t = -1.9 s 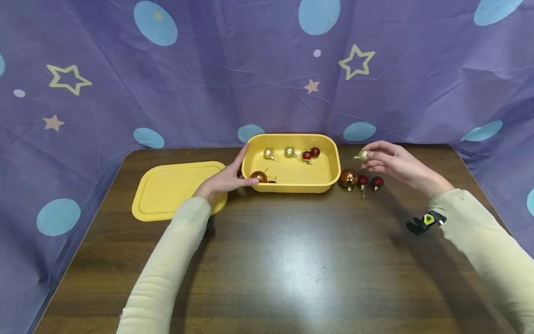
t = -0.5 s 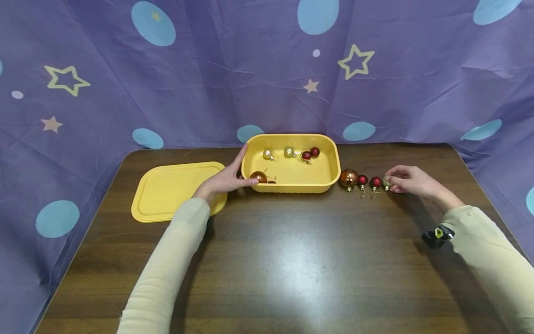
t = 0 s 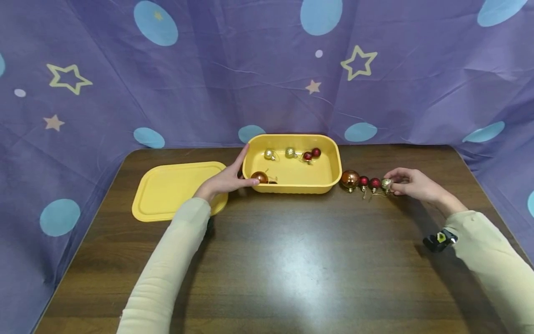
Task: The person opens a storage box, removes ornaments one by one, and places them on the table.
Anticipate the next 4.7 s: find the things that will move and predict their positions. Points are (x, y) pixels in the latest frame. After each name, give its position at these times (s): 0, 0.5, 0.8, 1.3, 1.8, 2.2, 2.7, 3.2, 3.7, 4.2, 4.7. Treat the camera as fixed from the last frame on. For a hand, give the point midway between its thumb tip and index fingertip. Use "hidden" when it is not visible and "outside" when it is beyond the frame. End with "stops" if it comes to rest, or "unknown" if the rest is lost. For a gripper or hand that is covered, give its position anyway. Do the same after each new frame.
right hand: (382, 183) (378, 182) (379, 179) (379, 180) (376, 180) (376, 181) (381, 176) (374, 160) (332, 150) (303, 151) (296, 157)

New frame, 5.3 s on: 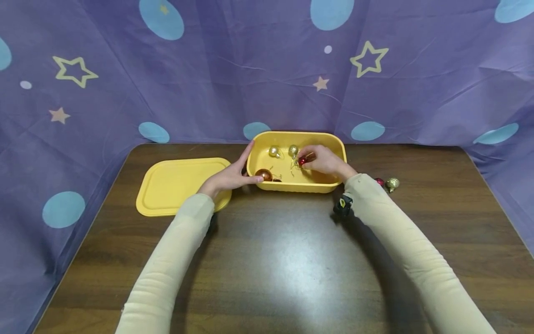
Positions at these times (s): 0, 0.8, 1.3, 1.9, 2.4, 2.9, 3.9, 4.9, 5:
small red ornament: (302, 161) (315, 157) (342, 162) (384, 171) (408, 184) (409, 187) (402, 184) (405, 186) (406, 187)
right hand: (295, 163) (307, 157) (335, 161) (376, 171) (400, 181) (404, 180) (396, 179) (402, 177) (402, 177)

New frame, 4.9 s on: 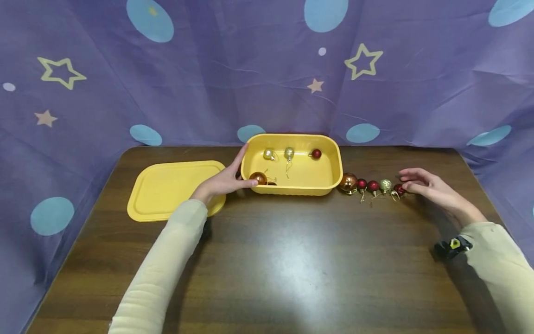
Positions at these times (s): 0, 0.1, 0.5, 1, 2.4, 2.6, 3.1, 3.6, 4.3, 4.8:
large copper ornament: (258, 179) (258, 179) (258, 179) (258, 179) (258, 179) (256, 179) (261, 172) (285, 167) (328, 181) (347, 186)
right hand: (396, 180) (397, 180) (401, 184) (399, 169) (255, 174) (252, 176) (257, 170) (283, 166) (323, 178) (341, 182)

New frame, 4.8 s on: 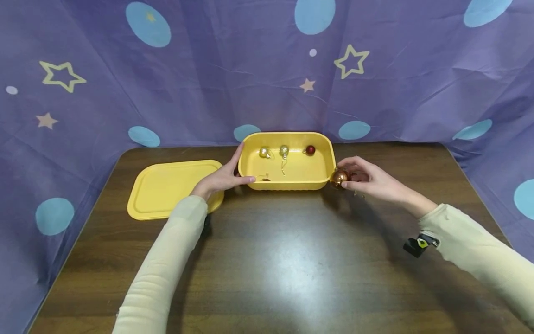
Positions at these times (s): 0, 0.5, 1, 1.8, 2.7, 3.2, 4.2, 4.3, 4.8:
large copper ornament: (340, 179) (345, 191) (344, 196) (344, 192) stops
right hand: (334, 176) (340, 189) (342, 193) (344, 191) (336, 169) (303, 163) (261, 172) (259, 172) (258, 177)

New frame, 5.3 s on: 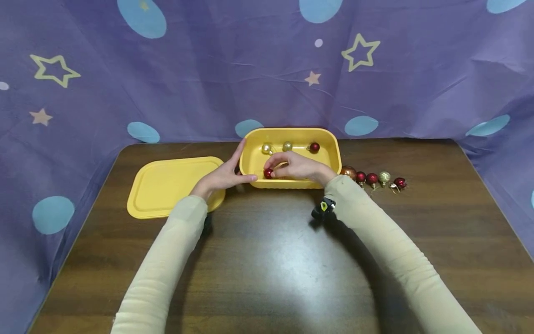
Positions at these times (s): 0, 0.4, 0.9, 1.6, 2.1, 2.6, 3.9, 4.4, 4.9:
small red ornament: (269, 173) (275, 169) (293, 168) (336, 168) (362, 173) (374, 186) (369, 191) stops
right hand: (262, 173) (269, 169) (288, 169) (330, 167) (356, 172) (369, 185) (363, 191) (366, 191) (369, 180)

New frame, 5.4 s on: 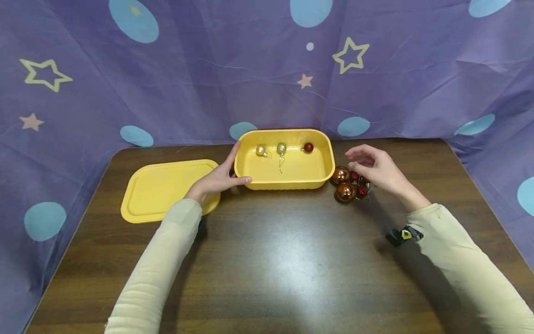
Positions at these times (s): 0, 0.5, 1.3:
right hand: (342, 160) (320, 144) (290, 142)

